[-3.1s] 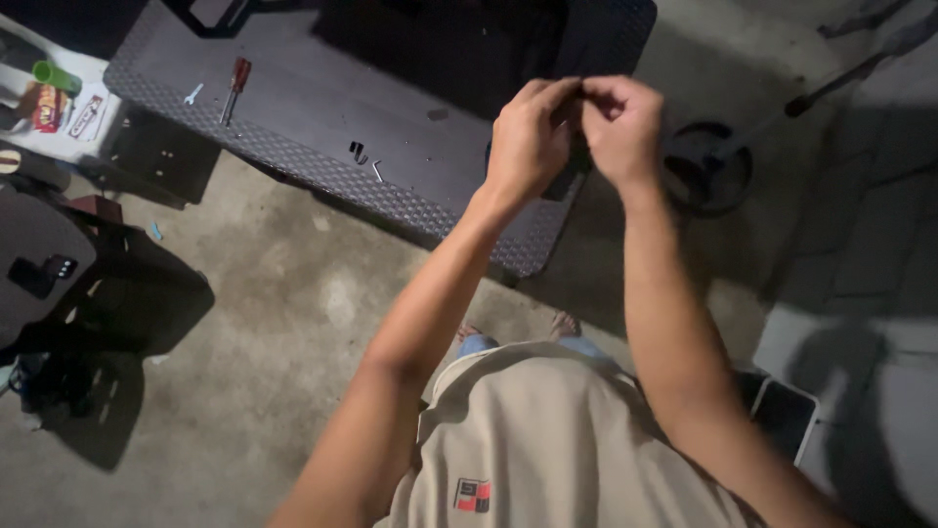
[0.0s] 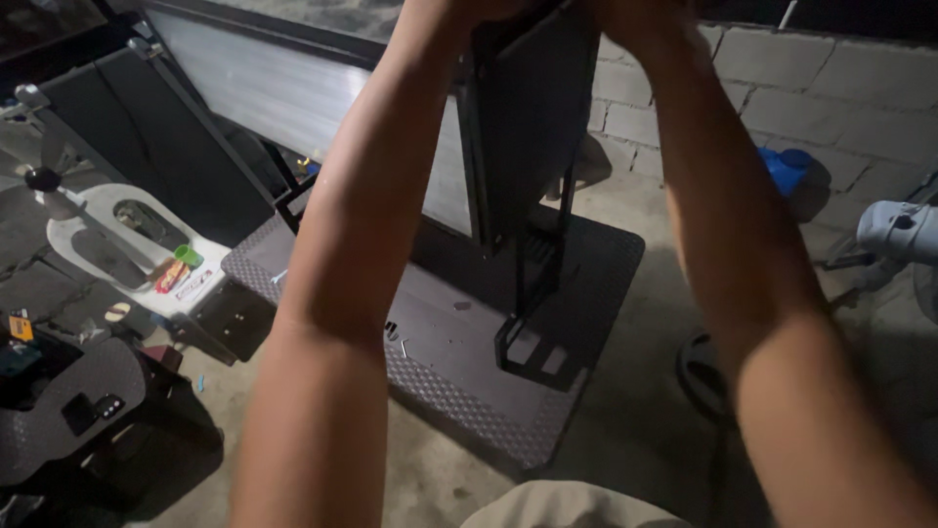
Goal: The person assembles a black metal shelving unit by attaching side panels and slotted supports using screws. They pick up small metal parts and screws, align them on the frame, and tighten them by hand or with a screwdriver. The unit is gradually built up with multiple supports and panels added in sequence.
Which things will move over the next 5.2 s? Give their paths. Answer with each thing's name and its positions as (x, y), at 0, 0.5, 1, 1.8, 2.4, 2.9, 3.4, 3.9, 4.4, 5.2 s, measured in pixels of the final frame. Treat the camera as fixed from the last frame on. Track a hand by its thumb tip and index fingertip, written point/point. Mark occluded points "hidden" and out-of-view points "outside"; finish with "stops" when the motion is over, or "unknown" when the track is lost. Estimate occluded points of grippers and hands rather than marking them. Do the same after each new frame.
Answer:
small black clips: (391, 330) (391, 330) (391, 330) (391, 330) (391, 330) (396, 326) (395, 333) (393, 340) (407, 345) (488, 333)

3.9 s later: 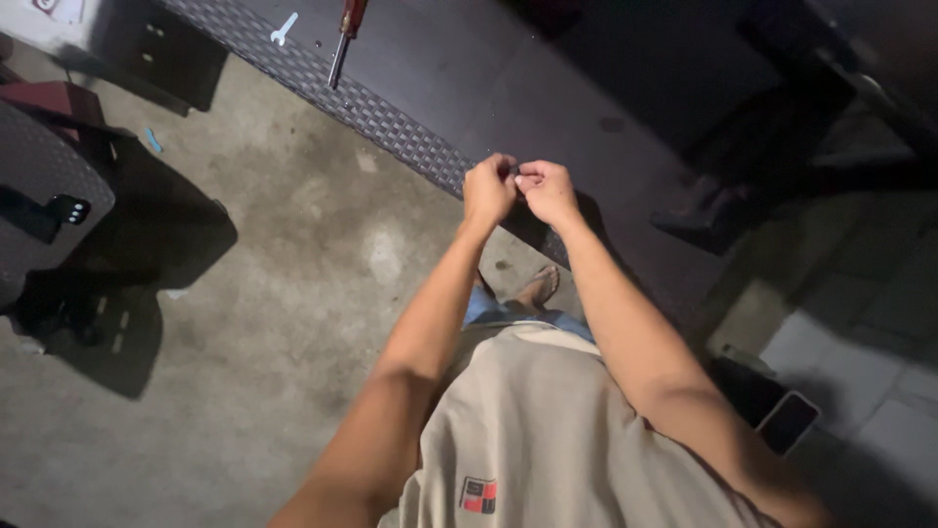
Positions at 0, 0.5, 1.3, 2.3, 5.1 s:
small black clips: (514, 172) (548, 192) (752, 253) outside hidden
left hand: (511, 171)/(510, 159) (546, 198)/(551, 184) (748, 274)/(750, 255) outside unknown
right hand: (519, 177)/(518, 170) (545, 192)/(544, 188) (738, 249)/(740, 235) outside unknown

